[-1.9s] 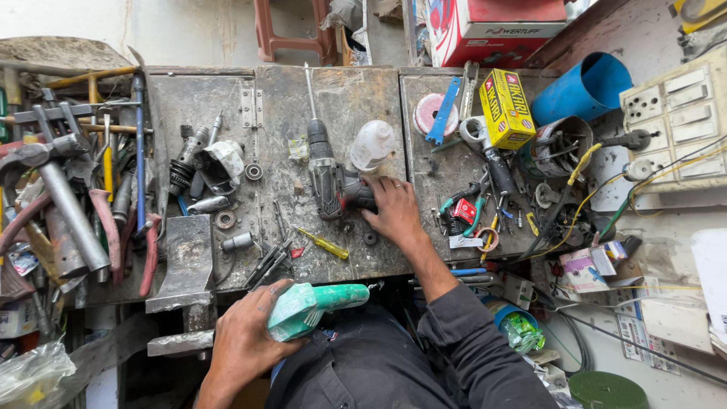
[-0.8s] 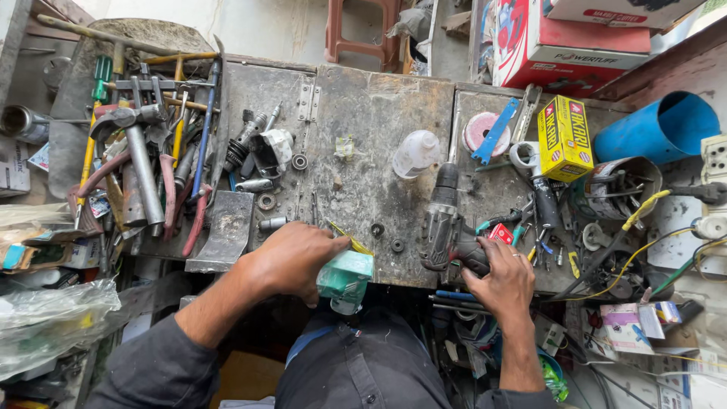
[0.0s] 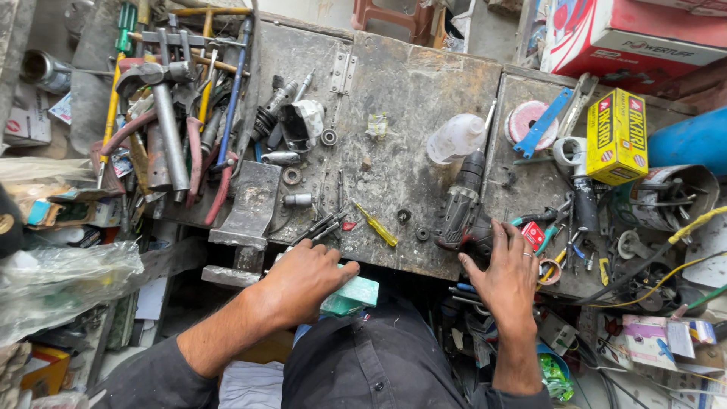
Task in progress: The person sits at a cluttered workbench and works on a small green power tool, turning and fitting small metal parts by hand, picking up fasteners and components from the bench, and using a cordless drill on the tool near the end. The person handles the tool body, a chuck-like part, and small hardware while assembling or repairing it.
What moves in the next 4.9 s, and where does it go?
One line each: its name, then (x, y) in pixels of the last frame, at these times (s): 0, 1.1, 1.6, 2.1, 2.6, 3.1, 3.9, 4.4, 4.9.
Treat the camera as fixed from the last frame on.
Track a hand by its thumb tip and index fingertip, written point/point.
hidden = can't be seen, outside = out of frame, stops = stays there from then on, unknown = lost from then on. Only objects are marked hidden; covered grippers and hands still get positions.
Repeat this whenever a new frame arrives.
green power tool body: (350, 295) (345, 294) (347, 284) (353, 280) (355, 279) (375, 249) (386, 231) (384, 217) (384, 217)
small yellow screwdriver: (377, 226) (377, 226) (377, 226) (377, 226) (371, 220) (410, 185) (416, 201) stops
bunch of dark hex keys: (319, 228) (330, 197) (327, 163) stops
small black round part: (403, 215) (403, 215) (403, 215) (406, 186) (420, 170) stops
left hand: (312, 303)/(343, 272) (305, 314)/(335, 273) (309, 301)/(342, 258) (312, 300)/(351, 253) (313, 303)/(352, 252) (340, 266)/(379, 217) (371, 212)/(397, 180) (356, 233)/(345, 211) (360, 249)/(349, 226)
right hand: (464, 256)/(496, 222) (341, 205)/(328, 181) (377, 181)/(378, 157) (408, 196)/(399, 179) (373, 236)/(376, 216) (416, 210)/(415, 196) (413, 251)/(424, 224) (460, 234)/(473, 225) (438, 221)/(448, 205)

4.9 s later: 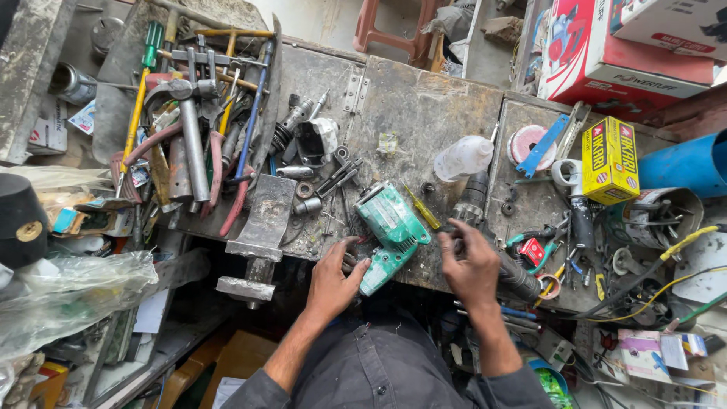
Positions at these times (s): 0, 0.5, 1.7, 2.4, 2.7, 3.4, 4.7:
grey cordless drill: (468, 212) (464, 226) (579, 370) (488, 333) (457, 283) (464, 305) (560, 271)
green power tool body: (393, 231) (394, 228) (397, 229) (399, 230) (400, 232) (403, 223) (406, 224)
left hand: (368, 262)/(357, 239) (388, 289)/(372, 246) (365, 275)/(358, 241) (368, 275)/(361, 240) (366, 276)/(360, 241) (397, 263)/(396, 245) (417, 261)/(386, 226)
right hand: (443, 236)/(453, 221) (471, 253)/(479, 219) (546, 392)/(550, 364) (472, 373)/(482, 335) (455, 336)/(461, 298) (465, 351)/(461, 301) (545, 317)/(541, 283)

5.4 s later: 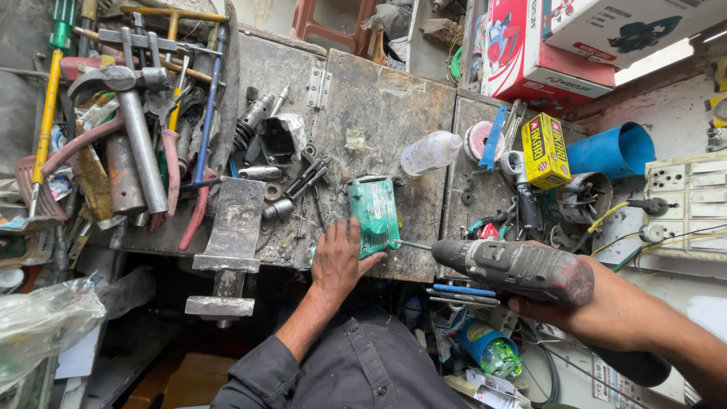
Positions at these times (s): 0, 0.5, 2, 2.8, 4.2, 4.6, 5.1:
grey cordless drill: (520, 269) (466, 283) (336, 327) (557, 311) (418, 252) (387, 254) (387, 254)
left hand: (384, 257)/(352, 217) (352, 268)/(321, 242) (341, 261)/(336, 245) (311, 255)/(311, 250) (331, 271)/(316, 235) (334, 270)/(323, 233) (338, 271)/(327, 233)
right hand: (511, 310)/(501, 281) (492, 318)/(473, 289) (430, 340)/(393, 260) (506, 320)/(511, 288) (434, 268)/(444, 220) (340, 263)/(324, 232) (351, 269)/(337, 235)

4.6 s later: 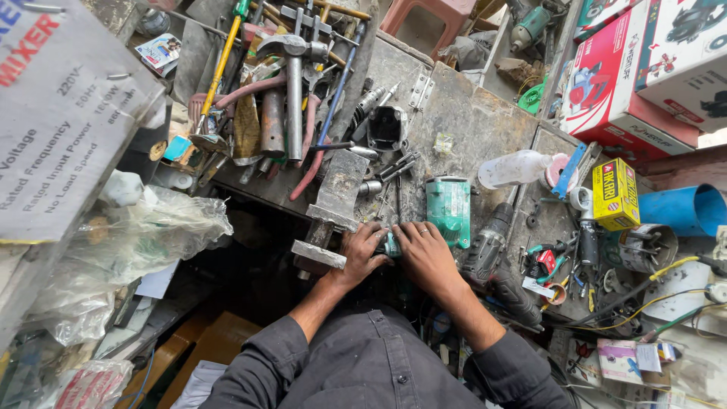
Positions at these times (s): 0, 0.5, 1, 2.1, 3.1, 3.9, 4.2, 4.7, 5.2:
grey cordless drill: (486, 250) (486, 250) (486, 250) (486, 250) (525, 277) (525, 322) (511, 315) (484, 262) (550, 276)
right hand: (399, 254)/(394, 221) (409, 263)/(402, 228) (410, 263)/(402, 228) (446, 253)/(459, 219) (504, 309)/(533, 282) (529, 370)/(525, 326) (513, 360)/(509, 313) (469, 318)/(478, 250) (530, 341)/(507, 273)

